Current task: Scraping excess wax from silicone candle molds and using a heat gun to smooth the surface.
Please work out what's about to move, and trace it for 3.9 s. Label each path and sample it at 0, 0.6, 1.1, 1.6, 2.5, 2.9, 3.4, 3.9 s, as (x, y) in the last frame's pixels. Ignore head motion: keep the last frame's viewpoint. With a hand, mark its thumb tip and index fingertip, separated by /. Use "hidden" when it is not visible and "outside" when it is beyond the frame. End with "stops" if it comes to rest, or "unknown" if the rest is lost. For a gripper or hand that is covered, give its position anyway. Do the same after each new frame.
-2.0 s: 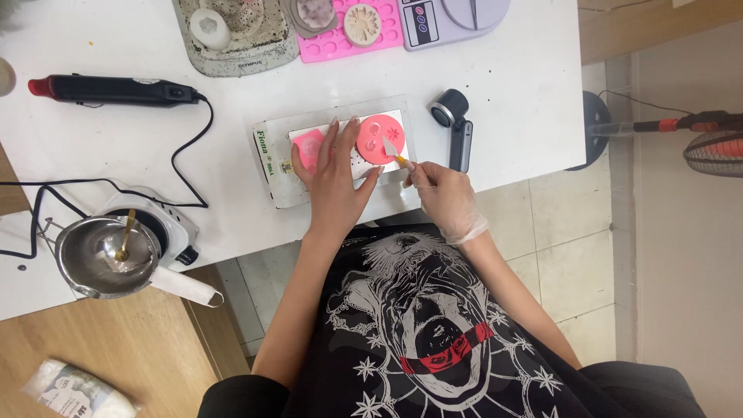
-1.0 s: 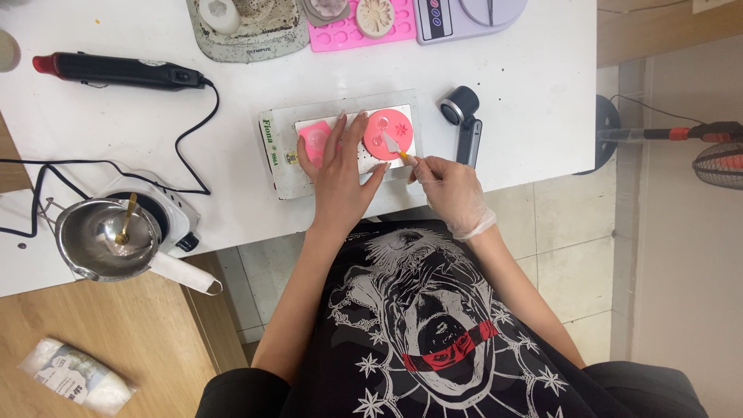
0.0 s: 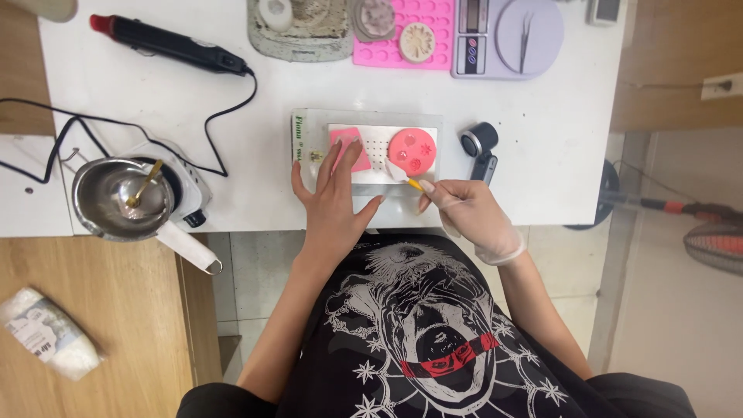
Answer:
yellow-handled palette knife: (413, 183) (236, 212) (190, 221) (194, 225) (196, 208) (196, 205) (192, 217) (181, 217)
left hand: (383, 200)/(354, 146) (188, 262)/(169, 260) (208, 240)/(233, 227) (204, 238)/(235, 239) (201, 238)/(232, 237) (202, 234)/(236, 234) stops
right hand: (425, 185)/(421, 211) (247, 210)/(256, 230) (191, 217)/(211, 225) (198, 225)/(216, 228) (211, 215)/(196, 201) (208, 211)/(201, 197) (208, 226)/(188, 210) (215, 216)/(173, 214)

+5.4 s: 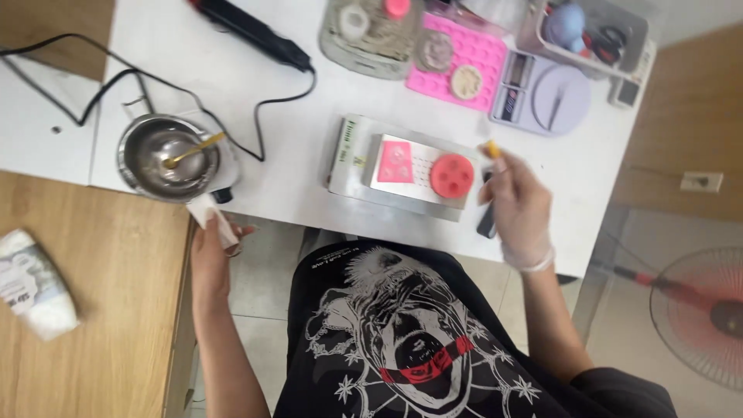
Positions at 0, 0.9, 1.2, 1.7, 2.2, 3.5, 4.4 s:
yellow-handled palette knife: (492, 150) (516, 201) (517, 198) (509, 186) (509, 171) (481, 141) (483, 174)
round coral-pink silicone mold: (452, 176) (450, 179) (449, 178) (446, 175) (438, 179) stops
left hand: (210, 213)/(234, 225) (454, 211)/(461, 141) (457, 202)/(462, 140) (465, 199)/(452, 145) (437, 198)/(442, 150) (452, 199)/(433, 145) (458, 200)/(434, 147)
right hand: (496, 165)/(487, 152) (525, 208)/(502, 219) (528, 206)/(501, 220) (523, 194)/(495, 207) (521, 178)/(497, 195) (493, 145)/(469, 162) (491, 182)/(489, 173)

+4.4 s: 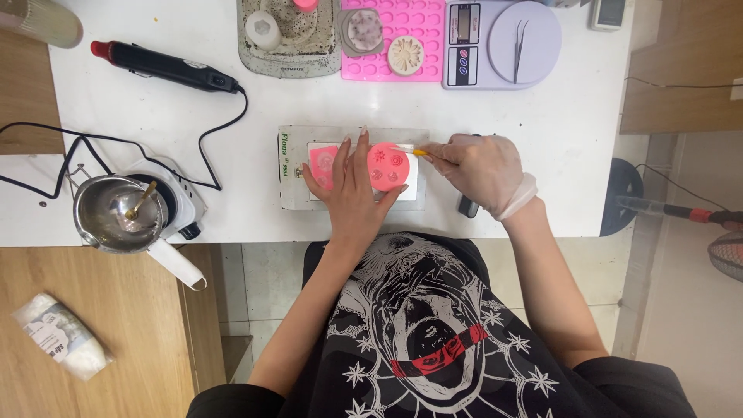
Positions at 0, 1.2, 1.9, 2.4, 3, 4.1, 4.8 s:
yellow-handled palette knife: (420, 152) (428, 159) (431, 177) (427, 185) (421, 194) (437, 183) (435, 179)
round coral-pink silicone mold: (388, 167) (387, 165) (390, 165) (389, 168) (390, 166) (393, 173) (400, 176)
left hand: (406, 184)/(362, 137) (405, 186)/(364, 135) (397, 193)/(378, 140) (397, 190)/(378, 140) (396, 192)/(377, 140) (416, 189)/(377, 143) (420, 191)/(381, 145)
right hand: (429, 159)/(427, 150) (440, 163)/(439, 157) (440, 186)/(441, 176) (436, 196)/(434, 184) (433, 204)/(428, 192) (446, 195)/(444, 180) (443, 190)/(441, 176)

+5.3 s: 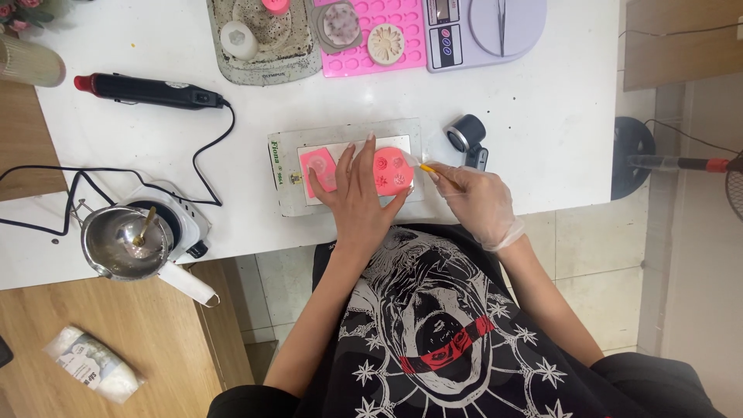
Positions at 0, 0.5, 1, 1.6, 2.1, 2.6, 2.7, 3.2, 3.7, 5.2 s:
yellow-handled palette knife: (427, 168) (427, 158) (419, 147) (436, 142) (418, 136) (417, 138) (417, 137) (420, 144) (437, 103) (410, 134)
round coral-pink silicone mold: (391, 171) (388, 170) (394, 169) (391, 176) (394, 172) (395, 164) (395, 164) (393, 166) (383, 164) (382, 151)
left hand: (410, 187)/(369, 144) (419, 192)/(369, 138) (412, 186)/(361, 141) (397, 197)/(358, 143) (421, 187)/(361, 142) (416, 170)/(372, 151) (417, 173)/(374, 149) (420, 179)/(380, 145) (417, 181)/(354, 148) (399, 190)/(351, 175)
right hand: (434, 178)/(431, 166) (439, 168)/(434, 154) (430, 151)/(425, 144) (451, 144)/(432, 138) (434, 141)/(417, 131) (434, 138)/(416, 133) (433, 138)/(418, 131) (430, 146)/(421, 137) (456, 105)/(436, 98) (424, 136)/(410, 127)

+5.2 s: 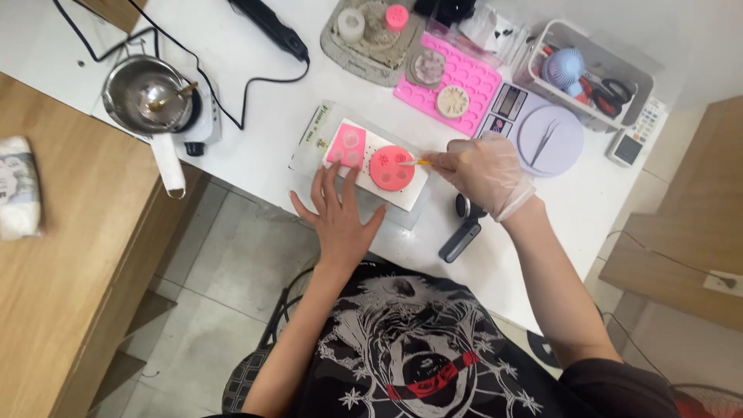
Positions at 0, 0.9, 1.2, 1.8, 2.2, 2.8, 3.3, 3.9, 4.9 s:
yellow-handled palette knife: (423, 163) (430, 165) (432, 173) (431, 169) (430, 154) (422, 166) (424, 194) (415, 197) (420, 187)
round coral-pink silicone mold: (391, 168) (391, 168) (391, 168) (391, 168) (391, 168) (391, 168) (391, 168) (391, 168) (374, 168)
left hand: (387, 208)/(355, 169) (381, 210)/(346, 172) (380, 211)/(344, 171) (381, 216)/(344, 174) (380, 219)/(346, 178) (378, 214)/(348, 170) (379, 203)/(342, 159) (378, 192)/(347, 131) (363, 207)/(370, 143)
right hand: (433, 170)/(426, 158) (445, 174)/(432, 161) (445, 179)/(438, 171) (444, 176)/(434, 165) (444, 163)/(431, 150) (432, 174)/(421, 163) (434, 202)/(427, 194) (423, 205)/(420, 199) (430, 197)/(428, 190)

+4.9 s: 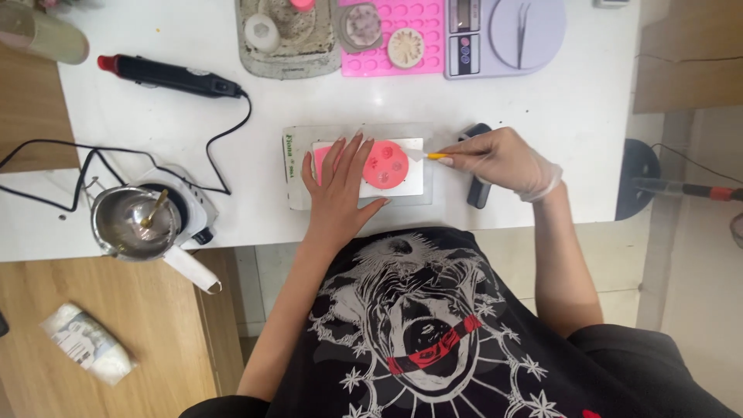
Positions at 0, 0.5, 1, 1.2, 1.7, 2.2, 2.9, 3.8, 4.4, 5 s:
yellow-handled palette knife: (435, 156) (454, 141) (458, 175) (459, 176) (478, 141) (507, 125) (466, 91) (440, 42) (205, 143) (155, 207)
left hand: (389, 201)/(367, 141) (387, 199)/(375, 141) (382, 193)/(378, 142) (380, 198)/(372, 139) (334, 213)/(289, 164) (370, 223)/(342, 181) (382, 239)/(365, 225) (348, 236)/(336, 229) (191, 265)/(164, 269) (210, 238)/(231, 229)
right hand: (450, 162)/(443, 153) (444, 152)/(429, 155) (451, 181)/(426, 200) (450, 184)/(425, 200) (468, 151)/(453, 151) (502, 139)/(482, 141) (472, 103)/(456, 112) (452, 60)/(441, 55) (222, 152)/(222, 137) (148, 206)/(173, 191)

